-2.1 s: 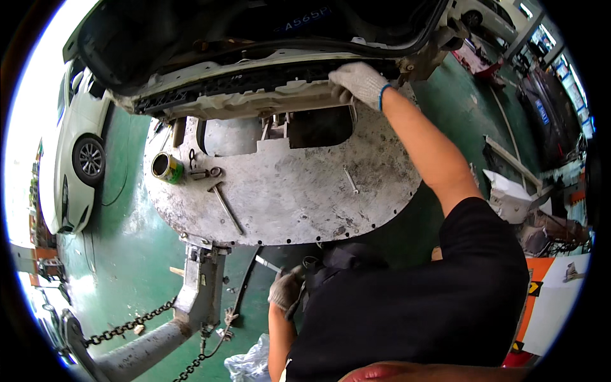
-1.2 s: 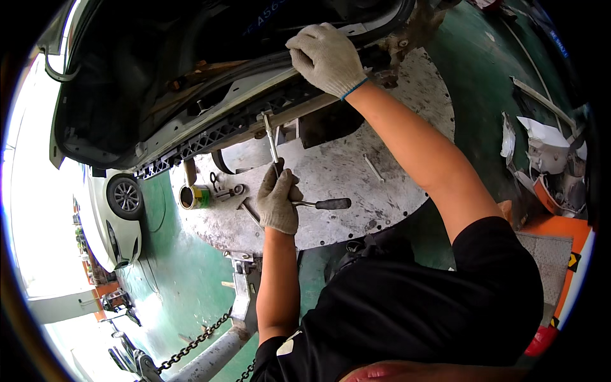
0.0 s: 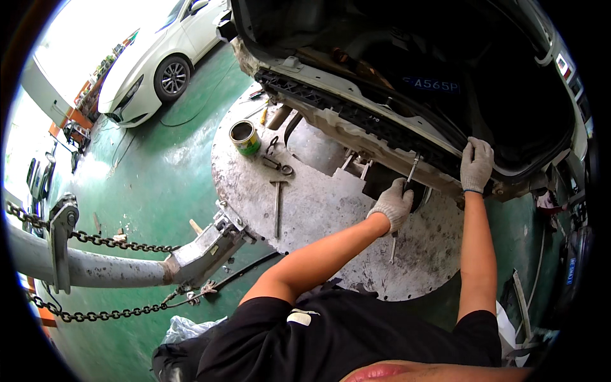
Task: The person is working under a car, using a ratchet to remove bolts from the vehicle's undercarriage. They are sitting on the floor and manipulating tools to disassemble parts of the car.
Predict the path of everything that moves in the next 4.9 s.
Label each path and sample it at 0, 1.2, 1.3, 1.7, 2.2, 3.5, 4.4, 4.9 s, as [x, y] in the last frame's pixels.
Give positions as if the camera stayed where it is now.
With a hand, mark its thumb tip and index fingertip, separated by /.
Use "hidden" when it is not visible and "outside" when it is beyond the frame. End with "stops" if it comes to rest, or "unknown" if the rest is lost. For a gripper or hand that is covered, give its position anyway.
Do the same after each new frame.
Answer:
ratchet wrench with black-grip socket extension: [406, 187] [272, 252] [270, 255] [278, 255] [270, 209] [222, 90] [218, 60] [218, 59]
left hand: [411, 191]/[404, 182] [266, 250]/[274, 247] [265, 252]/[271, 252] [235, 299]/[234, 300] [188, 273]/[194, 275] [239, 78]/[233, 73] [230, 54]/[227, 39] [230, 52]/[227, 40]
right hand: [472, 144]/[472, 139] [278, 278]/[284, 269] [275, 273]/[279, 270] [284, 270]/[284, 267] [276, 228]/[277, 227] [213, 104]/[218, 85] [206, 82]/[203, 70] [204, 84]/[205, 70]

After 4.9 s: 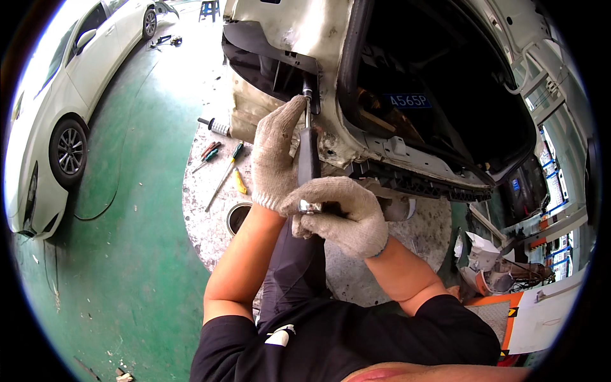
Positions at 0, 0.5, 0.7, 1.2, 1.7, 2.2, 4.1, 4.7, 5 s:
ratchet wrench with black-grip socket extension: [308, 159] [312, 154] [316, 149] [303, 146] [302, 156] [287, 144] [301, 155] [315, 159] [333, 164]
left hand: [311, 133]/[301, 103] [274, 201]/[280, 169] [311, 219]/[282, 168] [288, 194]/[310, 169] [283, 182]/[293, 137] [294, 161]/[284, 121] [330, 168]/[296, 137] [347, 182]/[305, 125] [364, 192]/[314, 126]
right hand: [307, 224]/[296, 195] [306, 215]/[314, 184] [309, 208]/[318, 173] [306, 204]/[271, 159] [393, 137]/[398, 121] [387, 138]/[390, 128] outside/[278, 23] outside/[307, 8] [276, 14]/[265, 8]

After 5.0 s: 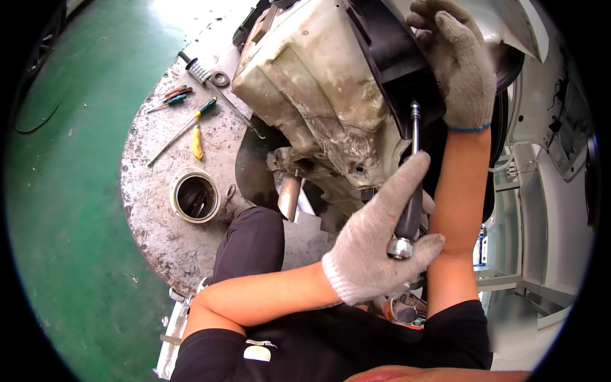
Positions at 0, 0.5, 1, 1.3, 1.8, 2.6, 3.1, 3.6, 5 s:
ratchet wrench with black-grip socket extension: [411, 205] [395, 245] [366, 54] [360, 35] [367, 10] [369, 45] [337, 1] [342, 12] [362, 180]
left hand: [428, 244]/[411, 154] [394, 279]/[407, 215] [374, 81]/[376, 20] [356, 52]/[371, 3] [405, 41]/[371, 10] outside/[382, 12] [344, 23]/outside [338, 21]/outside [370, 239]/[350, 172]
right hand: [451, 20]/[438, 1] [448, 21]/outside [440, 25]/[424, 6] [431, 31]/[419, 13] [424, 22]/[409, 5] [437, 13]/[411, 3] [424, 13]/[403, 4] [418, 10]/[397, 3] [532, 38]/[519, 56]

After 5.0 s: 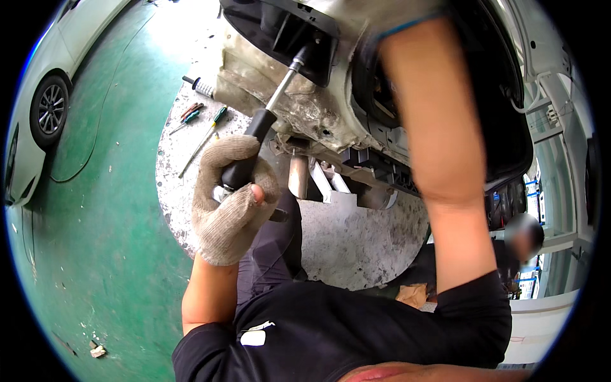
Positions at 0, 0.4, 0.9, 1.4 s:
ratchet wrench with black-grip socket extension: [252, 139] [263, 133] [277, 144] [269, 145]
left hand: [261, 189]/[255, 136] [263, 183]/[259, 129] [277, 187]/[270, 137] [253, 194]/[247, 141]

